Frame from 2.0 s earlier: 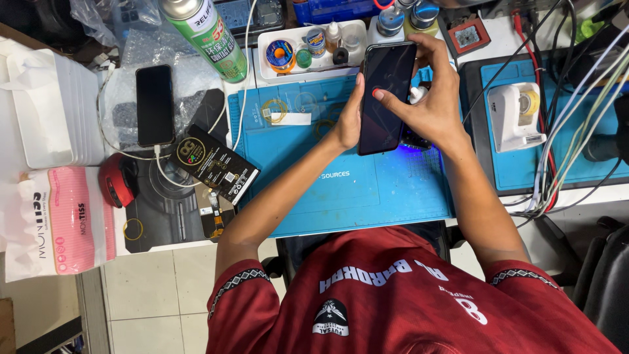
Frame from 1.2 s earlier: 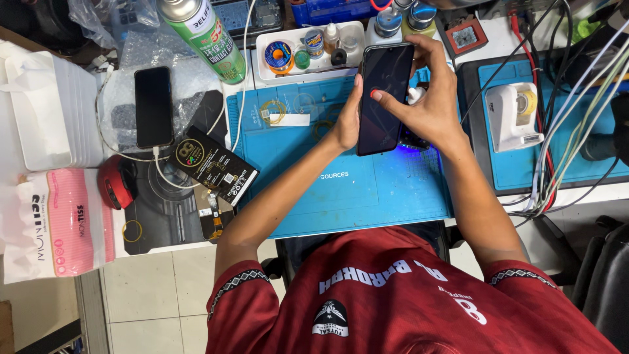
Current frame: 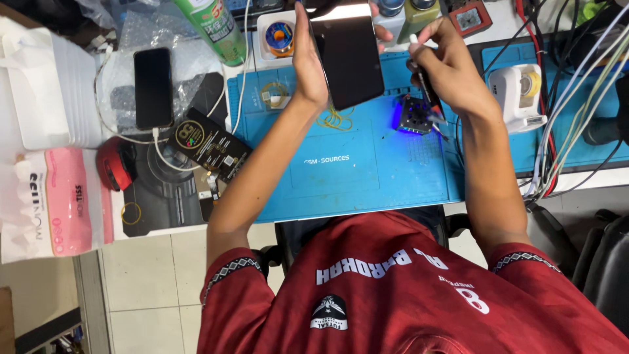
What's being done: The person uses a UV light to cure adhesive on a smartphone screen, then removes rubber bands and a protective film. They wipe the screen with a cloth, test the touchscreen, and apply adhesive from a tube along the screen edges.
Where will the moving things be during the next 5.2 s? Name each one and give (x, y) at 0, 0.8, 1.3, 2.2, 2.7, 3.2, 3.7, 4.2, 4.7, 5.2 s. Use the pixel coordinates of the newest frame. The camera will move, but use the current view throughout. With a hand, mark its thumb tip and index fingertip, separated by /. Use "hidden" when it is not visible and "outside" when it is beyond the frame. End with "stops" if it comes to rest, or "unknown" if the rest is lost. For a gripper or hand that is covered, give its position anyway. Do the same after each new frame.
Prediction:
black smartphone: (347, 53) (337, 126) (347, 135) (352, 138) (353, 138) (352, 138) (352, 137) (351, 136) (363, 128) (386, 128)
black adhesive tube with white nozzle: (429, 87) (394, 58) (387, 62) (384, 65) (383, 67) (383, 68) (384, 69) (398, 72) (445, 56) (557, 154)
small white tube cap: (414, 38) (381, 54) (370, 59) (365, 57) (362, 64) (360, 68) (356, 61) (354, 69) stops
left hand: (294, 7)/(366, 3) (297, 109)/(345, 100) (310, 115)/(361, 112) (318, 116)/(369, 114) (317, 116)/(368, 113) (318, 115)/(369, 116) (318, 113)/(371, 119) (316, 115)/(367, 114) (330, 108)/(382, 98) (348, 113)/(383, 67)
right hand: (409, 46)/(422, 43) (372, 60)/(391, 34) (371, 68)/(384, 51) (364, 62)/(369, 60) (365, 72)/(373, 63) (363, 75)/(369, 63) (366, 80)/(368, 64) (391, 95)/(384, 56) (445, 43)/outside (573, 126)/(566, 108)

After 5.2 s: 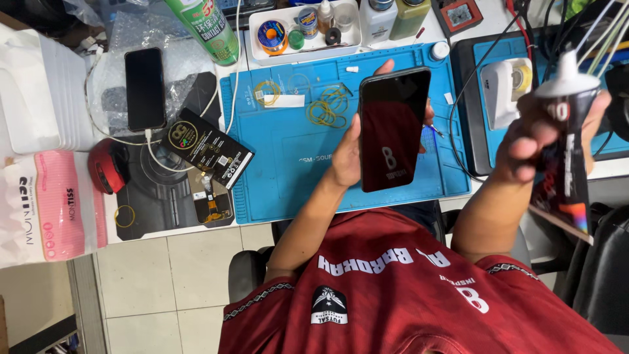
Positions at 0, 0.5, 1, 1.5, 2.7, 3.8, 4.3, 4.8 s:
black smartphone: (391, 130) (384, 132) (382, 139) stops
black adhesive tube with white nozzle: (563, 152) (478, 95) (438, 107) (430, 130) (422, 149) (420, 151) (417, 153) (418, 156)
left hand: (353, 116)/(387, 67) (351, 116)/(395, 101) (350, 122)/(372, 81) (351, 129)/(373, 88) (354, 134)/(378, 94) (354, 135)/(378, 94) stops
right hand: (580, 124)/(573, 106) (457, 106)/(456, 84) (400, 103)/(409, 88) (390, 111)/(404, 104) (387, 128)/(405, 124) (387, 126)/(405, 126) (383, 129)/(403, 129) (383, 131)/(402, 133)

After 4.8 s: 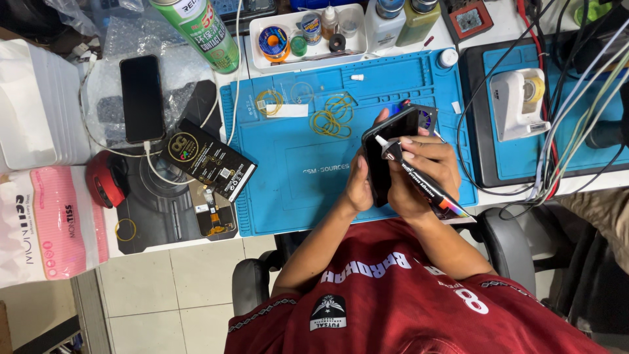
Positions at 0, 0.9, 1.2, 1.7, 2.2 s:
black smartphone: (387, 157) (388, 158) (388, 157) (388, 158) (383, 136)
black adhesive tube with white nozzle: (424, 180) (422, 182) (421, 181) (420, 184) (474, 147)
left hand: (360, 156)/(387, 112) (362, 159)/(389, 112) (362, 158)/(388, 111) (361, 159)/(389, 111) (349, 117)/(394, 101)
right hand: (387, 153)/(407, 156) (389, 154)/(408, 159) (391, 152)/(410, 157) (387, 154)/(405, 159) (451, 138)/(458, 134)

